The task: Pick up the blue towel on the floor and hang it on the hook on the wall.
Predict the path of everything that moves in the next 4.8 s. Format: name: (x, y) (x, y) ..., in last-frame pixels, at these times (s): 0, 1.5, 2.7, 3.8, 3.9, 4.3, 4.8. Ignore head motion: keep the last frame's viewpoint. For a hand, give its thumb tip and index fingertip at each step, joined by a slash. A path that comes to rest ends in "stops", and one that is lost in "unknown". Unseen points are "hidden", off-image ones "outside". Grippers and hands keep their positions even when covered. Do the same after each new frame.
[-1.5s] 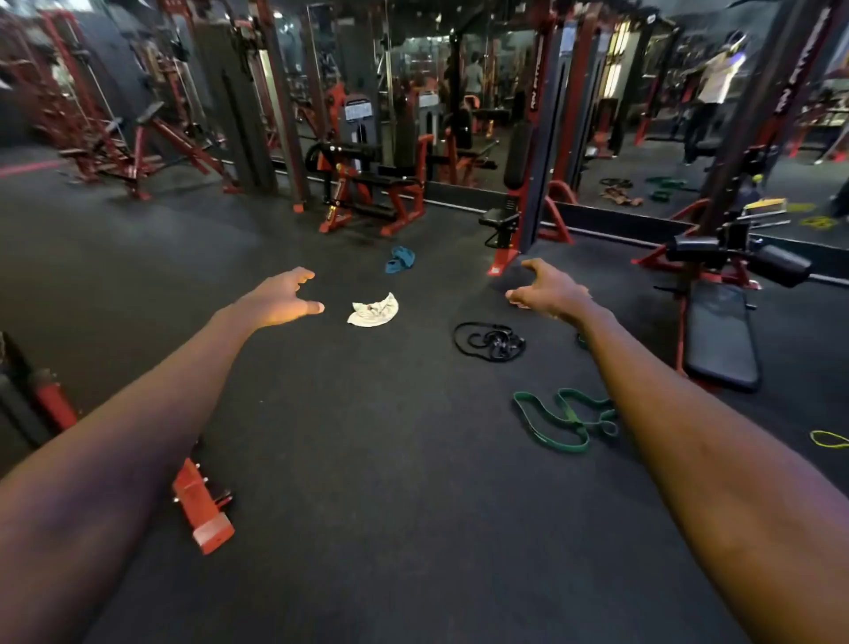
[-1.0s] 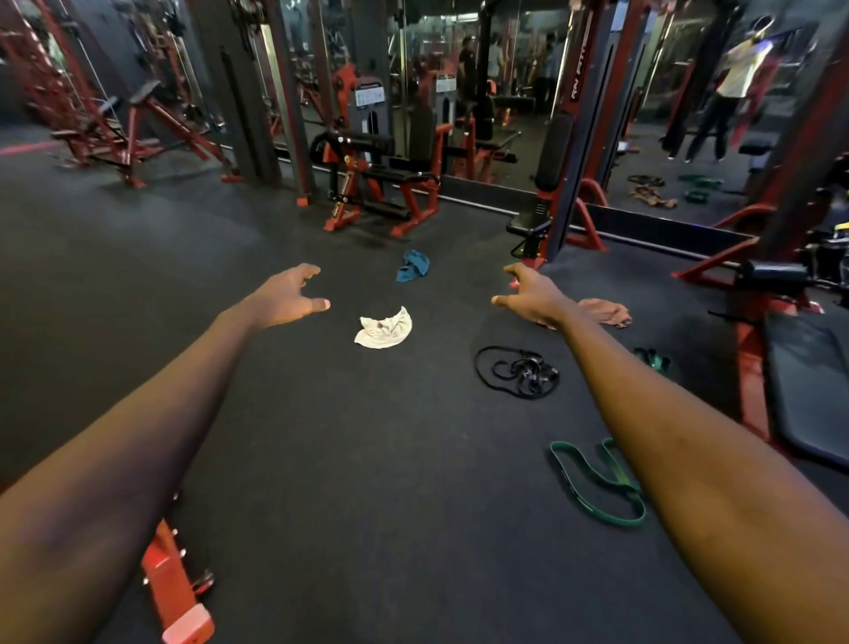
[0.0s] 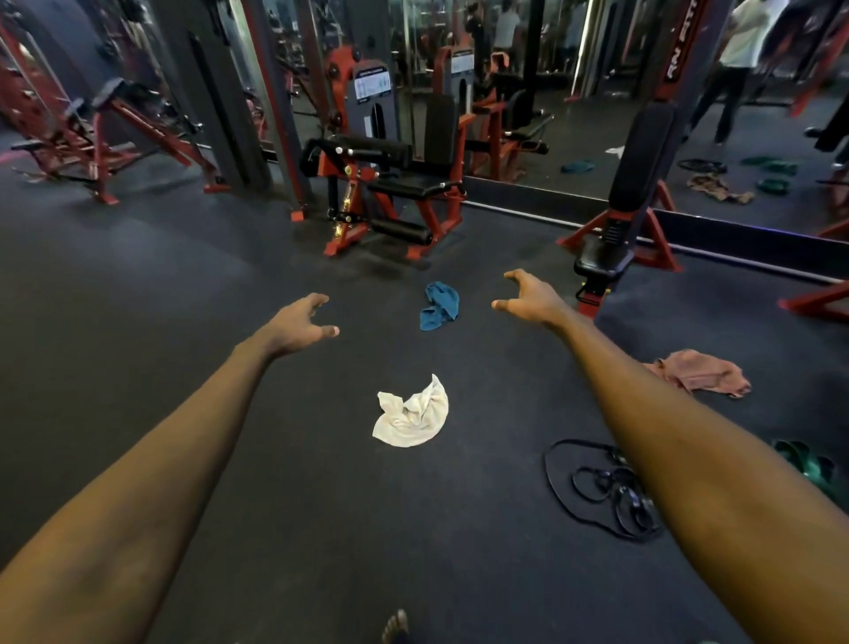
dark teal-blue towel: (439, 305) (439, 305) (440, 299) (439, 227) (440, 210) (443, 189) (479, 195)
left hand: (338, 328)/(326, 297) (366, 197)/(372, 192) (418, 289)/(423, 286) (437, 229)/(449, 229) (441, 217)/(454, 217) (462, 191)/(479, 188) (526, 184)/(546, 179)
right hand: (490, 304)/(505, 274) (420, 207)/(436, 207) (439, 308)/(448, 307) (447, 222)/(444, 217) (448, 206)/(445, 200) (462, 183)/(457, 180) (524, 172)/(521, 169)

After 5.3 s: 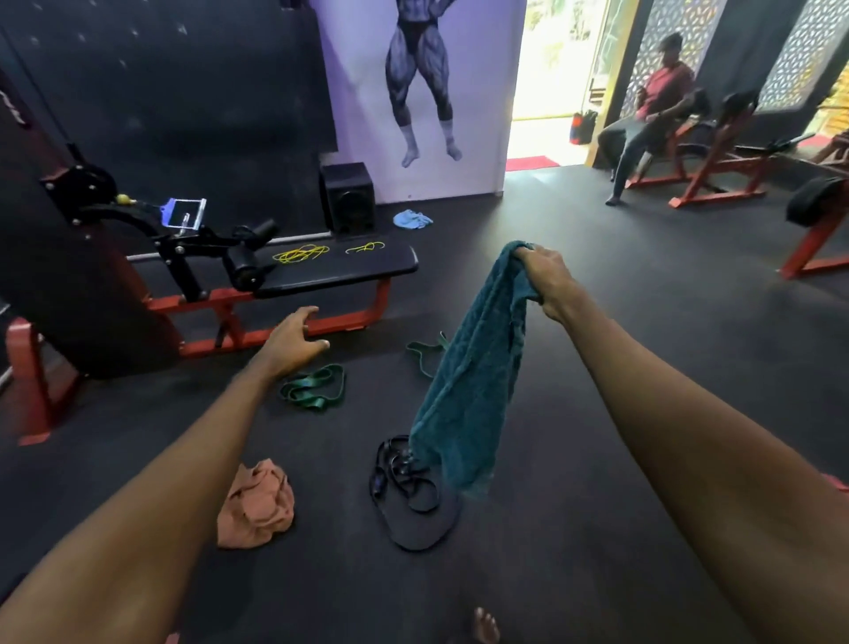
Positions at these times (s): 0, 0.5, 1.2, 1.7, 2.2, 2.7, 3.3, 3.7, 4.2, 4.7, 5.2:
dark teal-blue towel: (475, 372) (529, 253) (538, 166) (522, 118) (474, 101) (418, 93) (338, 80) (290, 79) (223, 75) (161, 70) (126, 60)
left hand: (327, 346)/(317, 311) (409, 240)/(396, 219) (438, 167)/(428, 154) (427, 143)/(413, 133) (395, 122)/(382, 113) (353, 108)/(340, 101) (282, 95)/(270, 89) (236, 92)/(223, 85) (172, 90)/(159, 84) (137, 75)/(127, 73) (112, 55)/(115, 56)
right hand: (515, 256)/(507, 258) (531, 180)/(529, 195) (531, 124)/(526, 128) (502, 102)/(500, 102) (451, 90)/(449, 89) (387, 82)/(385, 82) (308, 66)/(305, 67) (261, 62)/(258, 62) (192, 58)/(188, 57) (140, 55)/(140, 54) (117, 53)/(115, 52)

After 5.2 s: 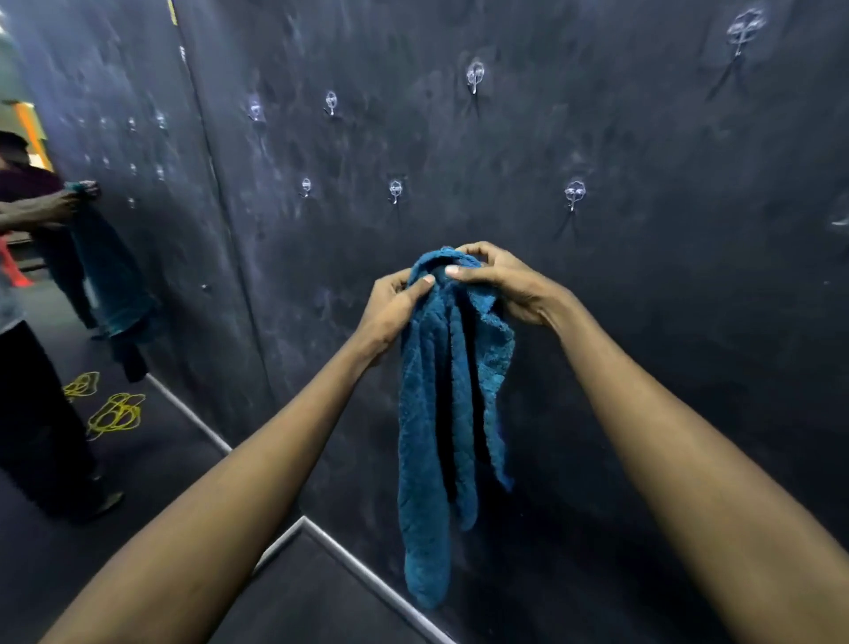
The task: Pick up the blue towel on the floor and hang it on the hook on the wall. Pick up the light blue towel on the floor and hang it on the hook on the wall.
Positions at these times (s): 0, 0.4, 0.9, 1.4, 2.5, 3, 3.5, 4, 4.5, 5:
dark teal-blue towel: (446, 392) (416, 377) (409, 362) (442, 358) (434, 385) (442, 393) (441, 392) (429, 384) (429, 384) hidden
left hand: (430, 280)/(441, 281) (412, 277)/(420, 270) (395, 247)/(410, 245) (387, 251)/(389, 242) (437, 291)/(440, 285) (455, 308)/(462, 305) (443, 308)/(447, 300) (491, 370)/(516, 357) (674, 622)/(744, 600) outside
right hand: (448, 278)/(450, 263) (453, 301)/(450, 299) (477, 306)/(469, 319) (491, 258)/(488, 247) (469, 289)/(472, 283) (473, 313)/(477, 294) (471, 309)/(478, 296) (559, 382)/(565, 374) outside unknown

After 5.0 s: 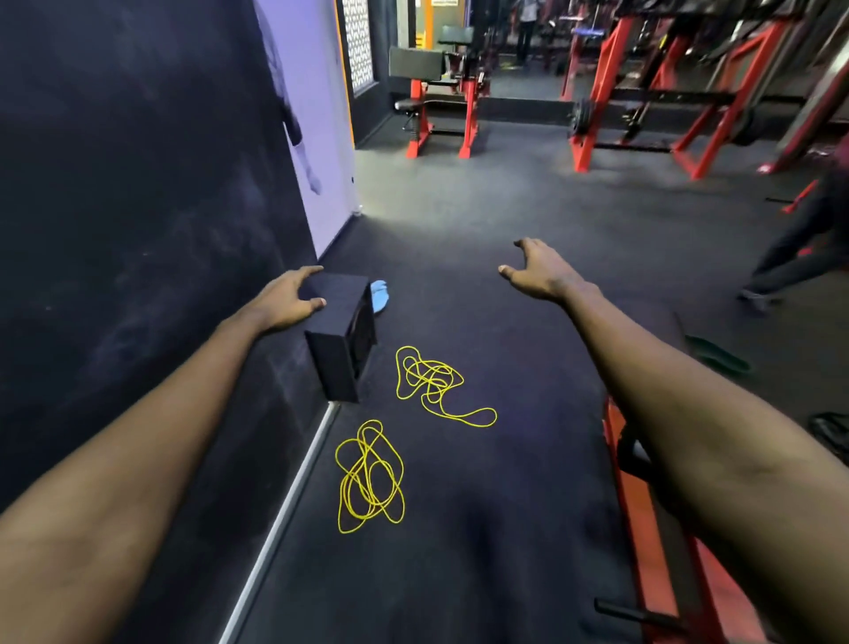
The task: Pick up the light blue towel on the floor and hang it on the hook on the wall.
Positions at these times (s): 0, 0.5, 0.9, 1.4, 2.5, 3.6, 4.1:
light blue towel: (379, 296) (379, 296) (379, 296) (379, 296) (379, 296) (355, 290) (345, 213)
left hand: (322, 305)/(318, 270) (354, 235)/(347, 213) (383, 211)/(371, 198) (389, 192)/(374, 187) (345, 217)/(334, 220) (345, 292)/(336, 295) (334, 228)/(323, 232)
right hand: (502, 266)/(520, 243) (472, 216)/(483, 200) (476, 181)/(480, 171) (453, 162)/(452, 156) (374, 195)/(372, 196) (352, 275)/(354, 281) (334, 210)/(337, 214)

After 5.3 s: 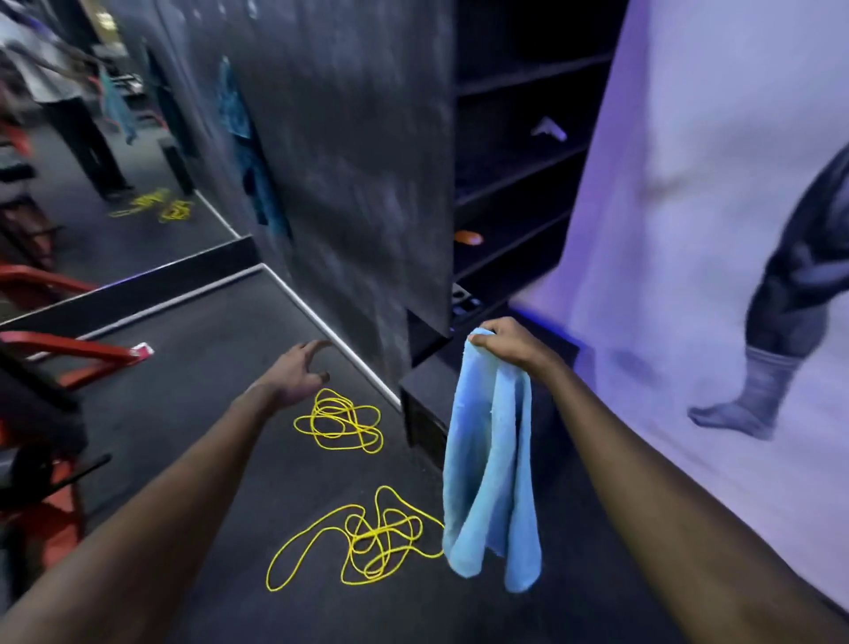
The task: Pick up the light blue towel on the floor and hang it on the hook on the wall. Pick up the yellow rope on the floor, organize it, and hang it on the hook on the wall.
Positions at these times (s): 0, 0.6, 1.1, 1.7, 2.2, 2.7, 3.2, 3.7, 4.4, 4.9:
light blue towel: (491, 458) (287, 311) (241, 245) (207, 174) (216, 148) (194, 113) (195, 77) (194, 84) (201, 92) (203, 153)
left hand: (319, 380)/(322, 347) (126, 275)/(128, 247) (131, 189)/(134, 169) (151, 123)/(156, 106) (162, 99)/(165, 85) (167, 63)/(171, 54) (178, 14)/(180, 17) (189, 22)/(190, 19) (197, 38)/(202, 38) (205, 134)/(210, 131)
right hand: (466, 338)/(469, 349) (249, 206)/(253, 217) (209, 143)/(218, 152) (198, 91)/(190, 95) (188, 68)/(191, 73) (174, 39)/(178, 44) (179, 17)/(181, 12) (196, 19)/(195, 15) (201, 43)/(202, 33) (214, 149)/(221, 150)

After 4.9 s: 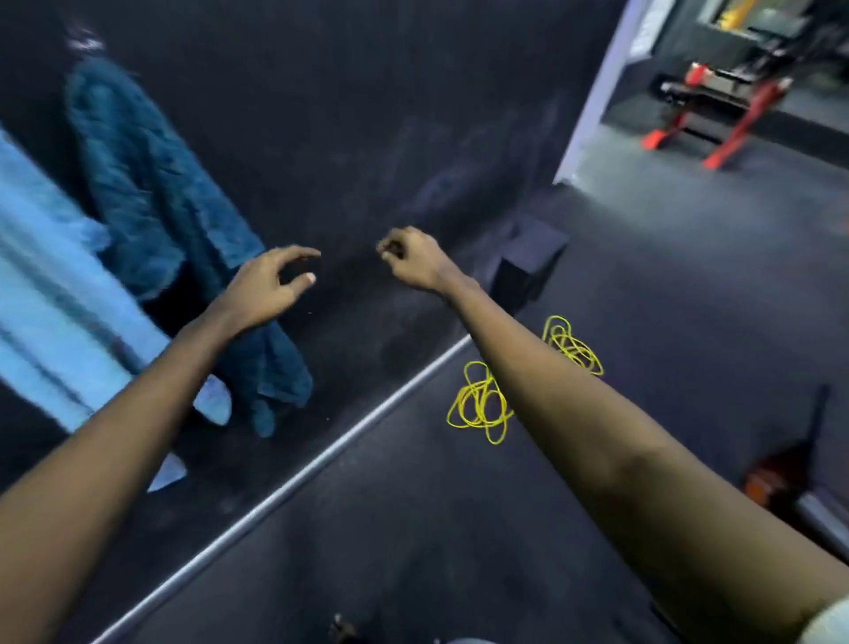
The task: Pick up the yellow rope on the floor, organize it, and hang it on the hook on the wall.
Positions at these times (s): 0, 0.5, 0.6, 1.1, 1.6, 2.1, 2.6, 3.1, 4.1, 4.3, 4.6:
yellow rope: (479, 402) (479, 402) (479, 402) (479, 402) (479, 402) (485, 392) (492, 375) (512, 341) (508, 387) (504, 395) (507, 388)
left hand: (313, 279)/(323, 257) (453, 304)/(454, 282) (465, 302)/(465, 283) (485, 319)/(484, 310) (471, 377)/(469, 371) (452, 415)/(450, 410) (467, 394)/(464, 385) (481, 368)/(480, 364) (483, 427)/(477, 420) (479, 431)/(475, 422) (485, 419)/(481, 419)
right hand: (391, 261)/(384, 259) (582, 321)/(588, 314) (583, 320)/(588, 314) (572, 342)/(571, 342) (517, 385)/(518, 389) (472, 411)/(476, 414) (484, 388)/(484, 392) (541, 332)/(543, 339) (534, 397)/(534, 403) (526, 403)/(527, 410) (520, 387)/(521, 395)

